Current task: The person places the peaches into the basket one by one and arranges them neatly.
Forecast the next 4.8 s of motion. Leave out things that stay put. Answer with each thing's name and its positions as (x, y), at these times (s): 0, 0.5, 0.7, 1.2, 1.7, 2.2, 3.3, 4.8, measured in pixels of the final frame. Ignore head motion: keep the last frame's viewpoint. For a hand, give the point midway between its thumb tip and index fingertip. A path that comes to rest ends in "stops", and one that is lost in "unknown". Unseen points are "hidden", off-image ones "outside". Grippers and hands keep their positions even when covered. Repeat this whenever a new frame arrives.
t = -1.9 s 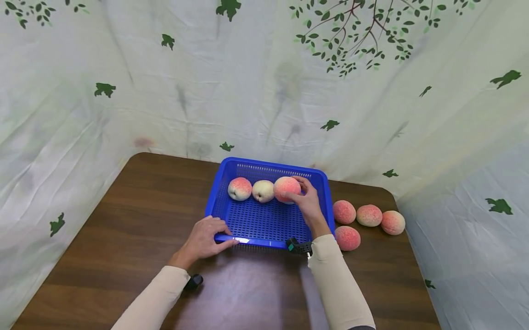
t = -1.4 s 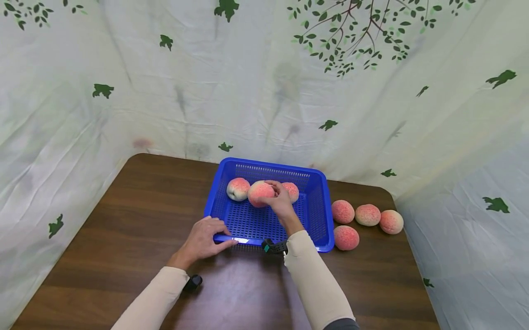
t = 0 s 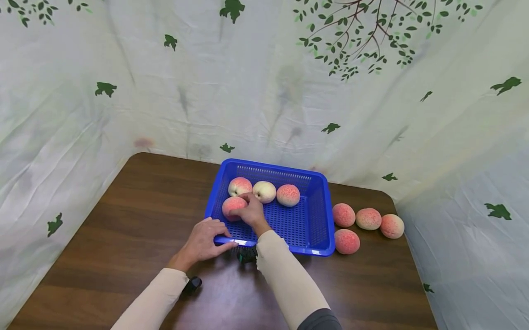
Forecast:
pink peach: (347, 242) (347, 242) (347, 242) (347, 242) (347, 242) (347, 242) (347, 242) (353, 233)
right hand: (227, 205) (227, 203) (228, 201) (239, 197) (267, 196) (297, 199) (346, 220) (347, 228)

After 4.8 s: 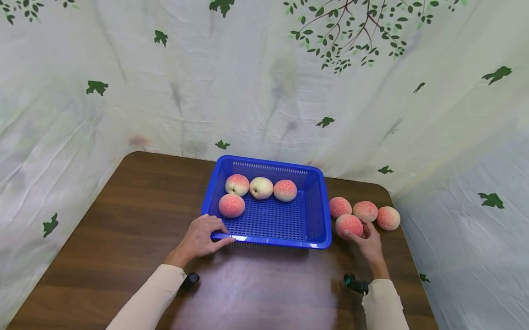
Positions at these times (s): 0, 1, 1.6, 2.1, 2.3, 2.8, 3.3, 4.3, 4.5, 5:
pink peach: (349, 226) (337, 206) (304, 200) (285, 202) (276, 202) (259, 205) stops
right hand: (343, 222) (332, 200) (297, 195) (278, 196) (268, 197) (250, 203) (247, 205) (270, 197) (280, 194) (309, 191)

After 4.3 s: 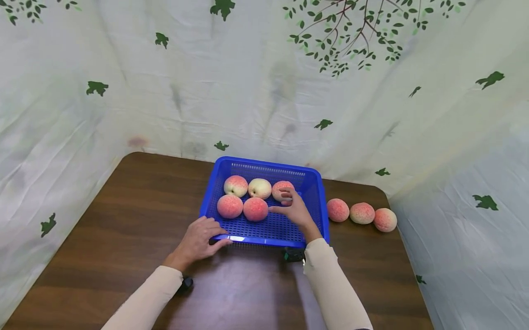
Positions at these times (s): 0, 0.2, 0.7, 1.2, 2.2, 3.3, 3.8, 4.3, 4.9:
pink peach: (337, 210) (337, 210) (337, 210) (337, 210) (337, 210) (340, 197) (325, 199) (306, 200) (284, 205)
right hand: (268, 198) (278, 195) (306, 193) (331, 197) (327, 207) (333, 192) (317, 195) (297, 198) (276, 203)

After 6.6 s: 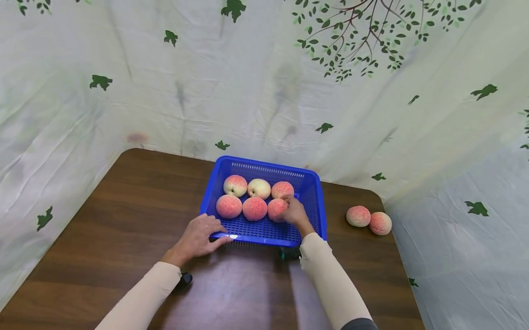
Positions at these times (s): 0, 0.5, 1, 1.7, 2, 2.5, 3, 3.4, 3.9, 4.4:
pink and cream peach: (358, 216) (358, 216) (358, 216) (358, 216) (358, 216) (358, 216) (355, 214) (350, 215) (349, 215) (347, 210)
right hand: (270, 208) (274, 207) (284, 204) (321, 196) (343, 199) (356, 206) (348, 209) (343, 211) (342, 211) (341, 205)

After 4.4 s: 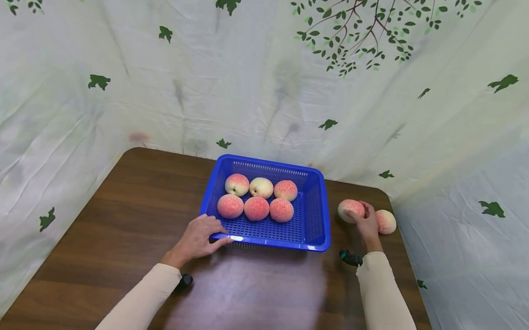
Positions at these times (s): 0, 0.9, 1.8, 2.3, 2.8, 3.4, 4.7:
pink and cream peach: (351, 211) (343, 202) (309, 208) (284, 212) (266, 213) (244, 221) (238, 224)
right hand: (346, 205) (338, 196) (303, 201) (279, 206) (259, 206) (236, 216) (230, 218)

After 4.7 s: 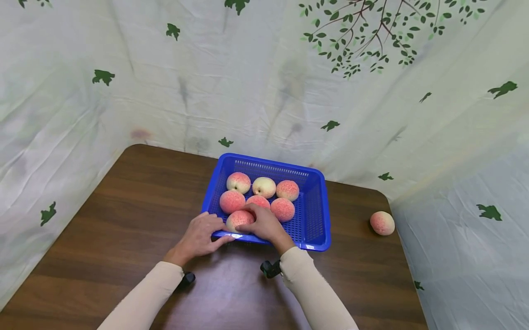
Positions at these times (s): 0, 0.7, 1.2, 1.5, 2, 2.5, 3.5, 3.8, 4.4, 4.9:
pink and cream peach: (382, 224) (382, 224) (382, 224) (382, 224) (382, 224) (382, 224) (383, 222) (380, 222) (373, 219) (367, 211)
right hand: (231, 216) (252, 215) (290, 204) (311, 201) (338, 198) (371, 203) (377, 217) (372, 218) (368, 214) (362, 205)

